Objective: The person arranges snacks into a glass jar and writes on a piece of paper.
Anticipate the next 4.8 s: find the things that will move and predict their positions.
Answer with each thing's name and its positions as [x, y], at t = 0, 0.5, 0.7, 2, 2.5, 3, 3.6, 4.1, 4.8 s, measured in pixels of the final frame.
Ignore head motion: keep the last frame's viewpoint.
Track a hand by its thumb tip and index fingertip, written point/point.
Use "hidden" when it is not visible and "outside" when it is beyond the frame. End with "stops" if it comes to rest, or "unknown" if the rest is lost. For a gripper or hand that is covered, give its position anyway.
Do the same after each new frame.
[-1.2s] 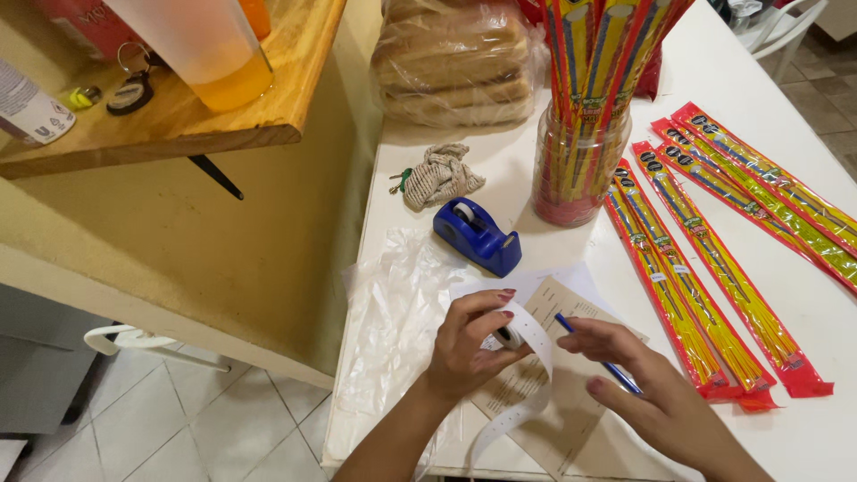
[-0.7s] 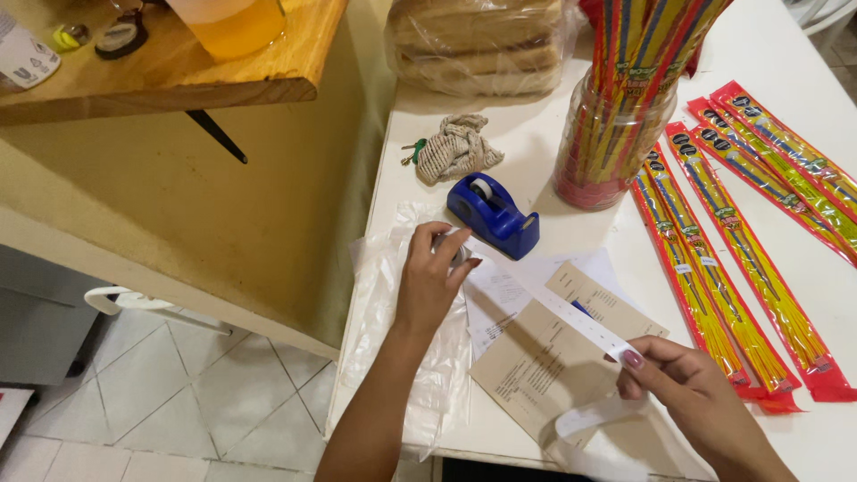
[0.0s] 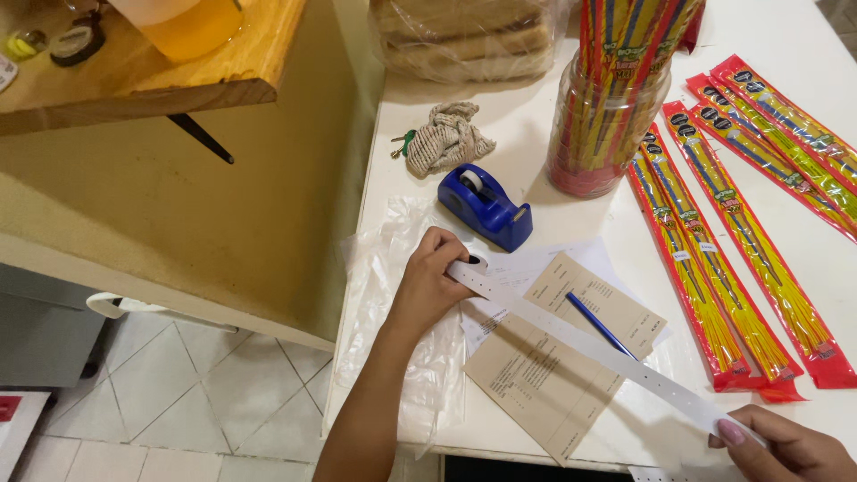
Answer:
roll of white label tape: [516, 303] [525, 338] [529, 348] [521, 333] [531, 332] [538, 343] [541, 354] [522, 318] [529, 315]
blue pen: [605, 332] [605, 332] [605, 332] [619, 349] [635, 348] [647, 351] [637, 349] [622, 346] [606, 348]
left hand: [476, 286]/[468, 268] [497, 342]/[489, 314] [507, 339]/[493, 324] [488, 302]/[483, 309] [484, 295]/[485, 306] [512, 318]/[510, 329] [529, 327]/[526, 339] [476, 293]/[481, 292] [512, 306]/[509, 266]
right hand: [716, 425]/[710, 451] [759, 439]/[755, 463] [728, 452]/[733, 442] [619, 393]/[618, 419] [642, 397]/[636, 420] [644, 380]/[655, 412] [637, 380]/[644, 406] [616, 377]/[623, 396] [609, 373]/[628, 386]

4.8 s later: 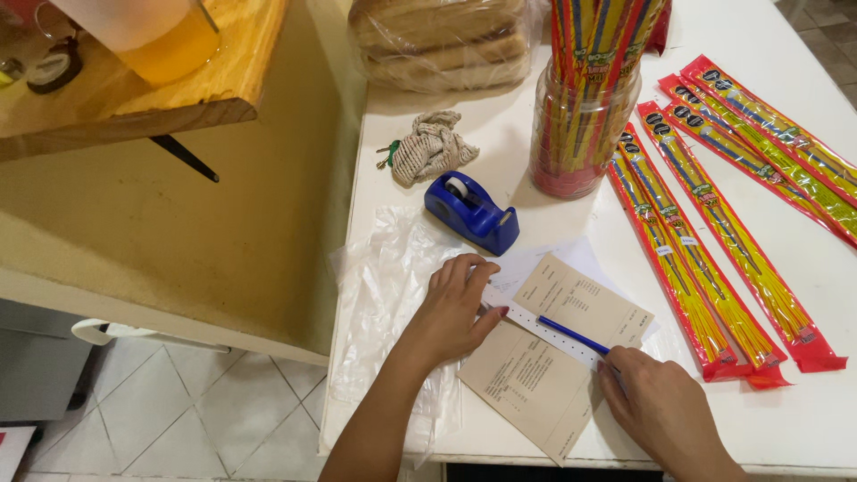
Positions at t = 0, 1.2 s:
roll of white label tape: [520, 317] [477, 295]
left hand: [502, 310]/[497, 270] [576, 356]/[570, 357]
right hand: [601, 370]/[620, 382] [590, 375]/[599, 380]

